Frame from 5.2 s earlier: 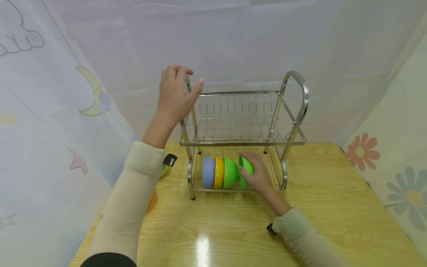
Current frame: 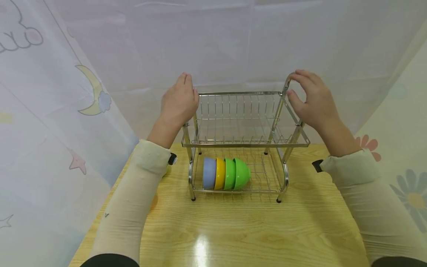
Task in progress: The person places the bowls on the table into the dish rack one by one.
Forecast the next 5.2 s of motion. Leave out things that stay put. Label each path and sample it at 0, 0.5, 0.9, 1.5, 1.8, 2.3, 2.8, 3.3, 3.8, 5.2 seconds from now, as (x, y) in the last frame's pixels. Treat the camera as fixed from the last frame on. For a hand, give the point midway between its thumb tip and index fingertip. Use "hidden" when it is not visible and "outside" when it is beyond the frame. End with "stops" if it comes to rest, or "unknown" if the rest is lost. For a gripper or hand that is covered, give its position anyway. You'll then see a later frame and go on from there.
left hand: (196, 79) (196, 79) (194, 80) (171, 100) (167, 116) (160, 133) (159, 143) (159, 152) (159, 158) (158, 165)

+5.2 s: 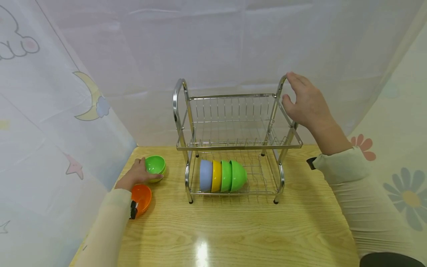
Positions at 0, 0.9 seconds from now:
left hand: (156, 168) (156, 159)

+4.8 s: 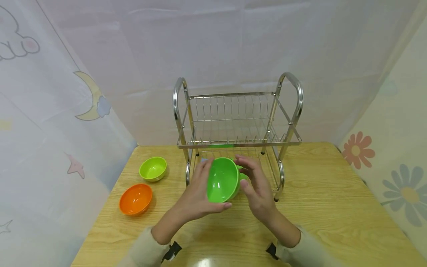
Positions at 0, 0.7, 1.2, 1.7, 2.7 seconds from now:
green plastic bowl: (223, 179) (229, 180) (233, 180) (237, 182) (259, 173)
left hand: (228, 181) (233, 180) (235, 179) (236, 177) (202, 170)
right hand: (244, 169) (240, 169) (239, 169) (244, 171) (261, 162)

